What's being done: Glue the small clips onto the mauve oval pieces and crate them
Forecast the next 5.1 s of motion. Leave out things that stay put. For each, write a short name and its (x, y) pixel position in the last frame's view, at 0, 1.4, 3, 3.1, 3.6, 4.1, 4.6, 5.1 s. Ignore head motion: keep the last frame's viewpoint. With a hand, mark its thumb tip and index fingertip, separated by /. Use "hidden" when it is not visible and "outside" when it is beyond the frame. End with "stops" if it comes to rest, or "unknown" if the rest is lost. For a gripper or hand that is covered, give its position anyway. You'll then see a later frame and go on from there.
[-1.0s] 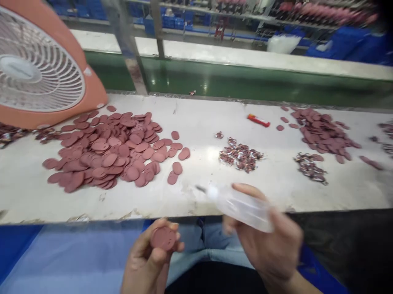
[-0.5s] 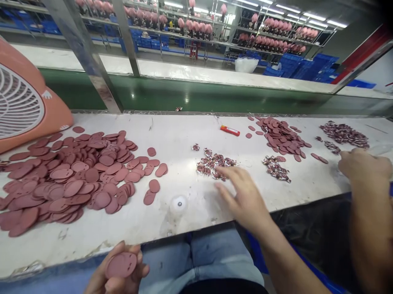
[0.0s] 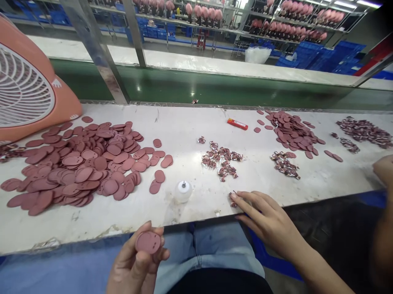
mauve oval piece: (148, 243) (178, 276) (168, 279) (168, 278) outside (167, 277) (171, 263) (160, 264)
small maroon and white clip: (234, 199) (185, 282) outside outside outside outside (173, 280) (166, 265)
left hand: (149, 246)/(148, 225) (173, 274)/(188, 258) outside/(180, 261) (167, 293)/(181, 260) outside/(175, 274) outside/(179, 261) (163, 271)/(185, 247) (148, 259)/(170, 269)
right hand: (241, 214)/(232, 197) (194, 285)/(181, 285) outside outside outside outside (181, 282)/(171, 290) (176, 278)/(159, 263)

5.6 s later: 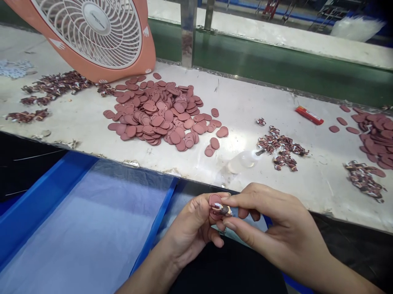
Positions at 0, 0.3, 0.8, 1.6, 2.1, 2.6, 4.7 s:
mauve oval piece: (216, 204) (214, 203) (187, 191) hidden hidden hidden hidden
small maroon and white clip: (222, 210) (221, 209) (177, 203) hidden hidden hidden hidden
mauve oval piece: (209, 151) (209, 151) (209, 151) (209, 151) (209, 151) (213, 160) (228, 209)
left hand: (205, 197)/(231, 200) (200, 195)/(224, 192) (185, 205)/(181, 208) (148, 167)/(144, 166) (141, 165)/(136, 164) (219, 188)/(222, 166) (229, 210)/(232, 194)
right hand: (230, 218)/(220, 205) (226, 211)/(218, 205) (191, 208)/(184, 203) (218, 222)/(214, 221) (231, 216)/(225, 214) (233, 176)/(246, 154) unknown

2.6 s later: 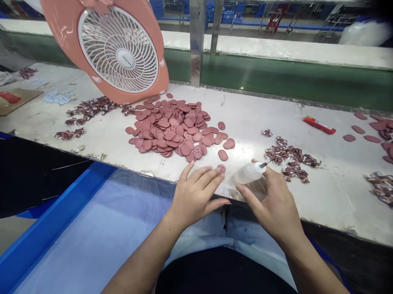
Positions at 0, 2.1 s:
mauve oval piece: (221, 169) (236, 217)
left hand: (227, 197)/(230, 176) (236, 217)/(239, 203)

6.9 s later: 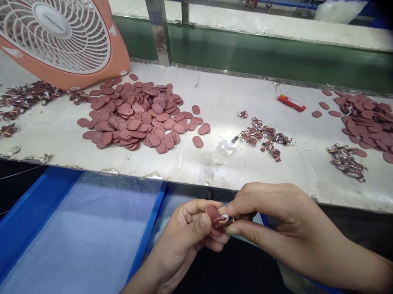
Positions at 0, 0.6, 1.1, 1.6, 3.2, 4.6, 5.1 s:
mauve oval piece: (214, 219) (211, 218) (208, 221) (210, 226) (211, 223) (191, 194) (147, 196)
small maroon and white clip: (223, 220) (220, 220) (219, 235) (224, 245) (220, 226) (185, 209) (138, 204)
left hand: (212, 214)/(222, 215) (207, 210)/(217, 212) (208, 224)/(213, 210) (211, 236)/(217, 217) (209, 219)/(219, 214) (182, 217)/(178, 212) (142, 200)/(143, 202)
right hand: (231, 223)/(224, 223) (228, 223)/(220, 223) (227, 235)/(215, 233) (231, 248)/(216, 237) (238, 241)/(224, 210) (199, 212)/(190, 206) (171, 244)/(164, 240)

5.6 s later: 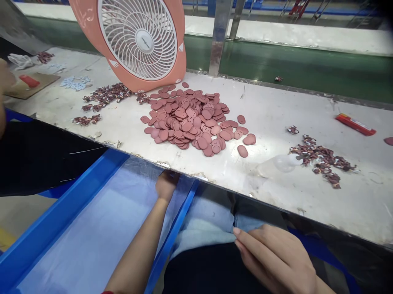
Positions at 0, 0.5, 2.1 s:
translucent glue bottle: (278, 165) (278, 165) (286, 239)
left hand: (178, 173)/(174, 175) (173, 170)/(169, 171) (266, 254)/(266, 269)
right hand: (244, 238)/(236, 234) (262, 227)/(257, 219) (278, 280)/(268, 240)

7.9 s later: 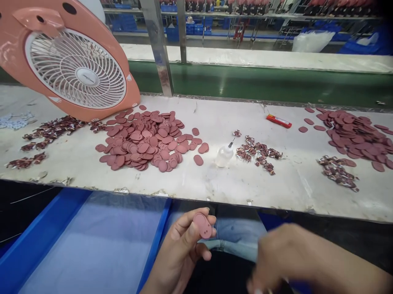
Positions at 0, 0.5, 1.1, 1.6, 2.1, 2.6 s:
mauve oval piece: (203, 225) (213, 233) (215, 233) (215, 234) (215, 232) (219, 233)
small maroon and white clip: hidden (222, 228) (224, 233) (221, 236) (222, 233) (226, 239)
left hand: (200, 218)/(205, 212) (209, 226)/(219, 228) (212, 224)/(222, 227) (213, 226)/(221, 226) (212, 224)/(221, 224) (218, 228)/(223, 224)

